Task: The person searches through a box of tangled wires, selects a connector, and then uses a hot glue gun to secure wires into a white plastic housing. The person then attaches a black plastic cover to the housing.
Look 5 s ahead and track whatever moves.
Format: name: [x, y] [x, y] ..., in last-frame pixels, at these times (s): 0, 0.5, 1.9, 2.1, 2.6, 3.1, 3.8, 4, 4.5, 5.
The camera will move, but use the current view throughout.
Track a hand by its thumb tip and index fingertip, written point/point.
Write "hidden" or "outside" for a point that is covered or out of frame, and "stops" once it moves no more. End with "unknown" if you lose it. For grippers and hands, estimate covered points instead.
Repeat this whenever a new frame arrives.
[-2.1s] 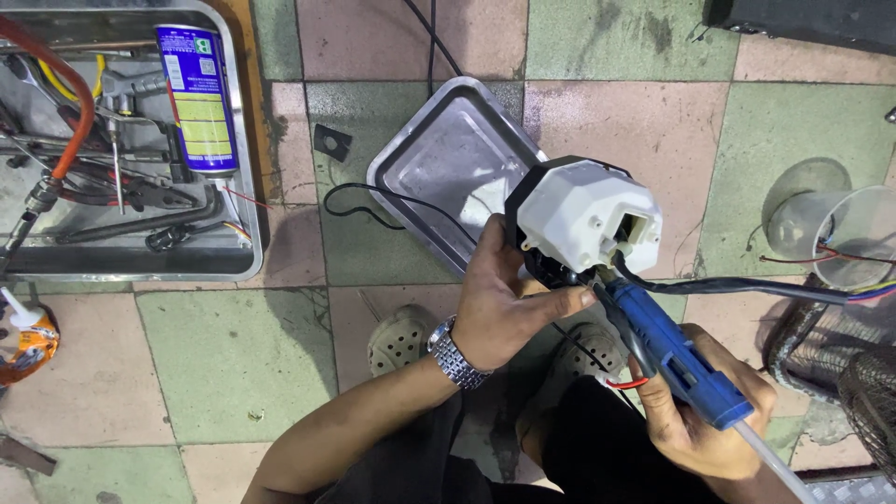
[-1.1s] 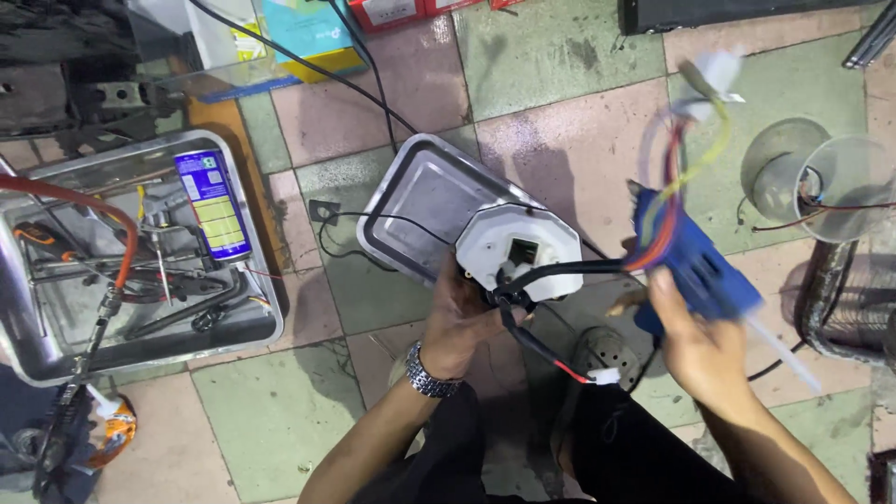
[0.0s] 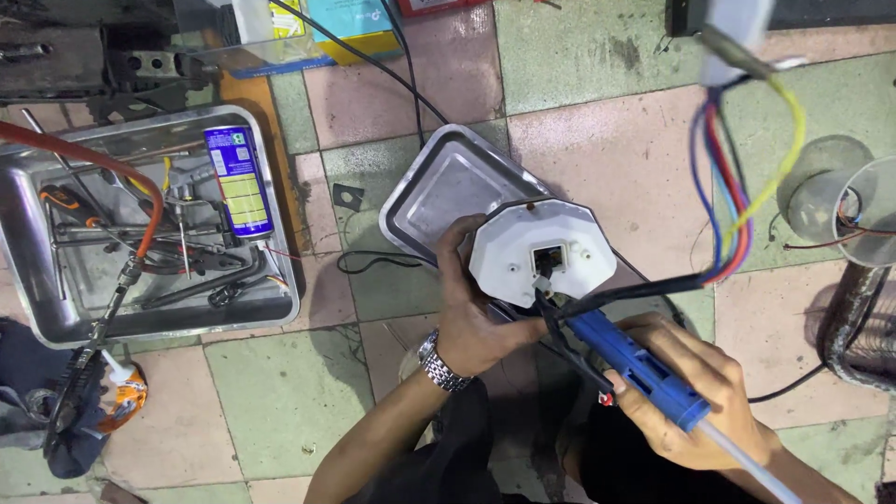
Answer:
blue hot glue gun: [637, 367] [646, 361] [649, 186] stops
white plastic housing with black rim and wires: [540, 258] [543, 259] [570, 283] [573, 286] [565, 291] [560, 301] [563, 304] [563, 307] [560, 309] [547, 298]
left hand: [550, 327]/[480, 224] [547, 324]/[482, 222] [538, 311]/[530, 241] [541, 319]/[537, 253] [546, 321]/[539, 251] [554, 341]/[553, 269] [561, 365]/[543, 255] [567, 369]/[545, 258] [570, 370]/[545, 260] [544, 357]/[517, 248]
right hand: [612, 375]/[620, 344] [618, 370]/[622, 349] [595, 326]/[612, 235] [594, 331]/[612, 245] [593, 329]/[604, 249] [594, 334]/[591, 257] [600, 342]/[584, 257] [592, 340]/[582, 257] [591, 338]/[581, 259] [649, 249]/[683, 206]

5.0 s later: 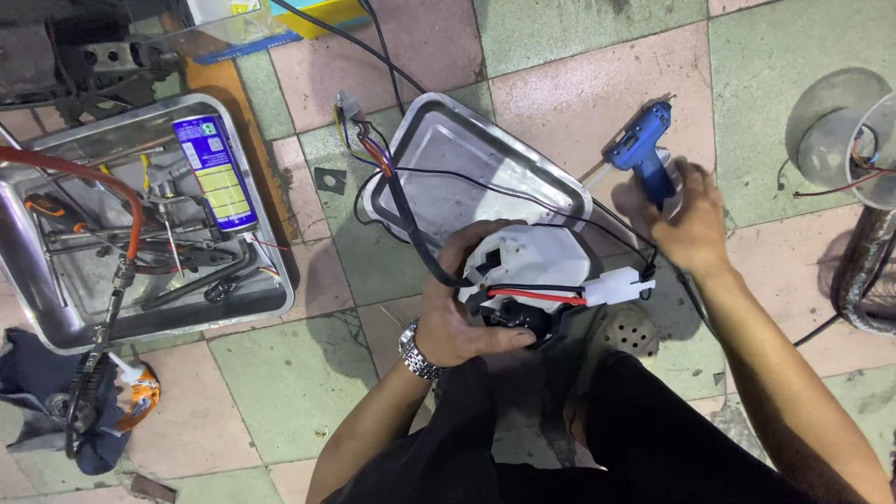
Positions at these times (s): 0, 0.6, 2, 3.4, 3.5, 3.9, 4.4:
white plastic housing with black rim and wires: [529, 277] [498, 248] [475, 295] hidden hidden hidden hidden
left hand: [528, 339]/[495, 226] [475, 266]/[465, 232] [426, 327]/[435, 239] unknown
right hand: [647, 212]/[681, 164] [637, 214]/[667, 168] [702, 298]/[705, 278] unknown

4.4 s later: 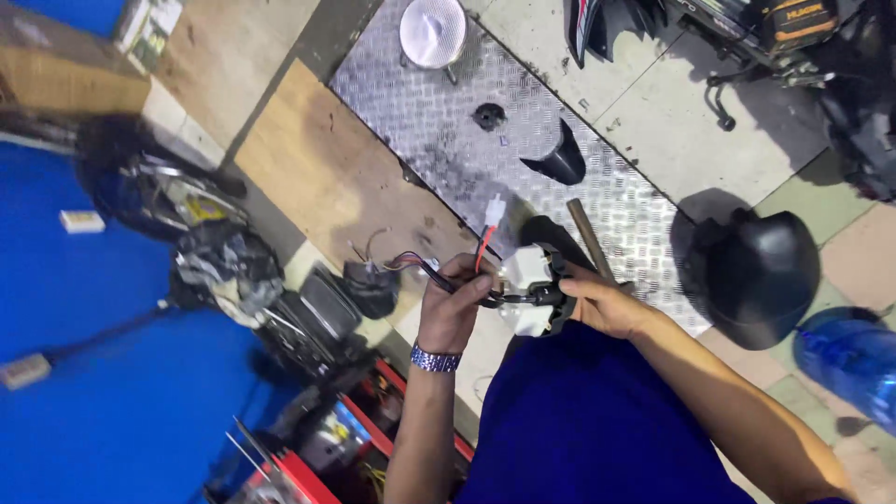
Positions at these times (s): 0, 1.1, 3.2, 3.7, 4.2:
white plastic housing with black rim and wires: [535, 290] [506, 138] hidden hidden [428, 133]
black plastic housing cover: [487, 116] [487, 116] [495, 99] stops
left hand: [493, 281]/[489, 265] [453, 58]/[459, 53] [519, 84]/[514, 106] [515, 85]/[508, 108] [509, 85]/[510, 111]
right hand: [560, 285]/[538, 256] [512, 123]/[511, 162] unknown

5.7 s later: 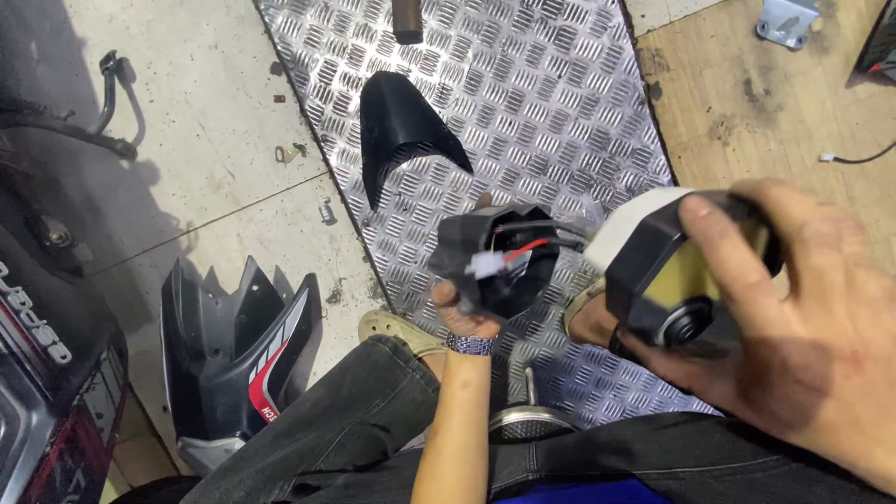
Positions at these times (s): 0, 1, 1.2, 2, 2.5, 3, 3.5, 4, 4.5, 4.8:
white plastic housing with black rim and wires: [679, 266] [608, 279] [569, 287] [557, 298] [582, 291] [568, 304] [575, 296] [568, 292] [567, 297] [559, 299]
black plastic housing cover: [494, 260] [497, 266] [480, 279] [460, 292] [487, 272] [480, 278] [474, 280] [475, 267] [465, 284] [453, 304]
left hand: [479, 291]/[476, 201] [451, 309]/[452, 232] [433, 275]/[434, 247] [383, 263]/[396, 255] [417, 270]/[420, 264] [409, 278]/[395, 263] [421, 285]/[417, 282] [387, 271]/[392, 265] [384, 276]/[369, 283] [395, 260]/[414, 252]
right hand: [626, 322]/[698, 201] [634, 275]/[620, 249] [593, 290]/[564, 260] [589, 315]/[559, 268] [615, 275]/[563, 267] [592, 275]/[545, 270] [604, 270]/[573, 260] [612, 263]/[551, 268] [607, 275]/[554, 273] [598, 302]/[568, 264]

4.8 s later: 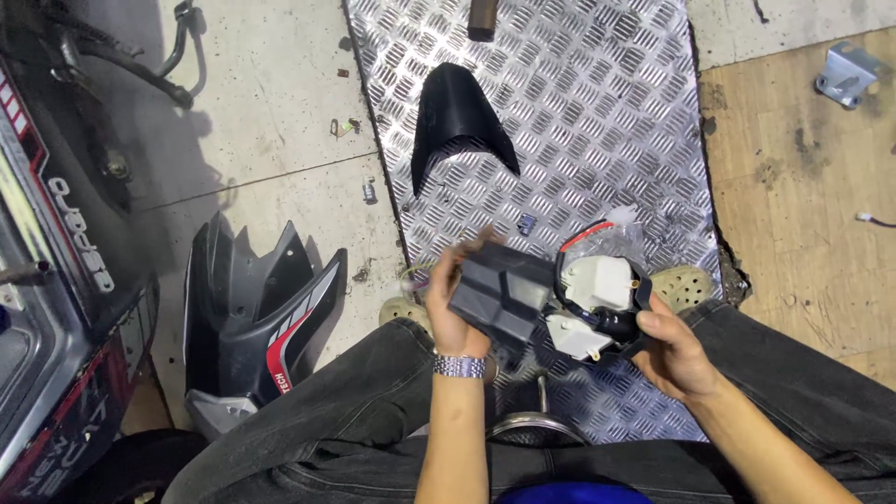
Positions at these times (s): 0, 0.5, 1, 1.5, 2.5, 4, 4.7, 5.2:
white plastic housing with black rim and wires: [598, 308] [673, 293] [641, 303] [579, 276] [592, 277] [566, 286] [568, 270] [618, 264]
black plastic housing cover: [501, 294] [513, 284] [540, 281] [523, 260] [518, 267] [526, 266] [523, 253] [548, 251]
left hand: [450, 242]/[471, 237] [470, 267]/[496, 250] [502, 257]/[538, 241] [494, 244]/[510, 240] [489, 247]/[510, 249] [521, 265]/[513, 257] [527, 252]/[508, 234] [534, 268]/[511, 217]
right hand: [641, 315]/[610, 275] [680, 339]/[697, 233] [631, 317]/[658, 240] [577, 264]/[585, 241] [540, 278]/[539, 261] [558, 304]/[578, 292] [563, 286]/[576, 263] [602, 310]/[634, 215]

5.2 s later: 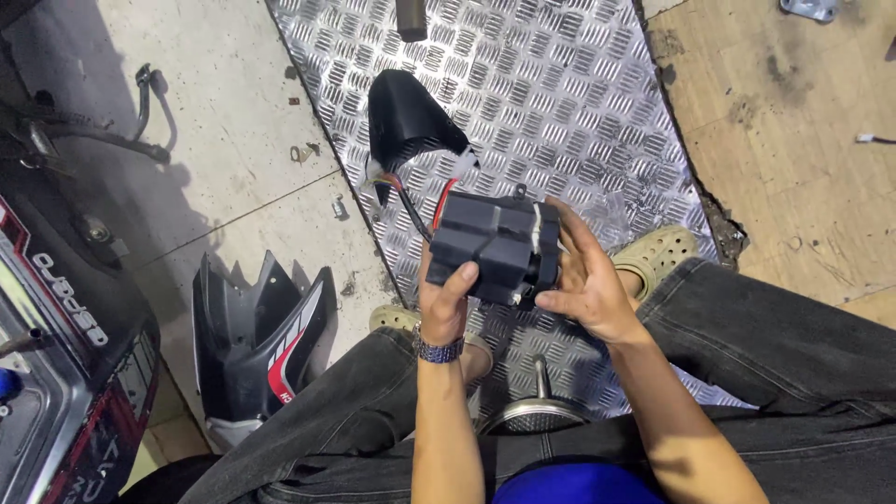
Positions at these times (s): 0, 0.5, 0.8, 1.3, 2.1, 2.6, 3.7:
white plastic housing with black rim and wires: [543, 252] [551, 269] [569, 271] [569, 277] [572, 270] [571, 267] [592, 282]
black plastic housing cover: [484, 248] [492, 264] [521, 274] [517, 296] [530, 282] [521, 282] [533, 297]
left hand: [471, 267]/[444, 220] [507, 303]/[460, 214] [547, 343]/[474, 205] [474, 279]/[449, 250] [483, 343]/[459, 255] [531, 354]/[479, 220] [538, 374]/[492, 245]
right hand: [532, 300]/[554, 200] [553, 288]/[551, 208] [579, 292]/[543, 255] [570, 316]/[534, 249] [567, 295]/[522, 245] [577, 285]/[531, 253] [575, 357]/[545, 219]

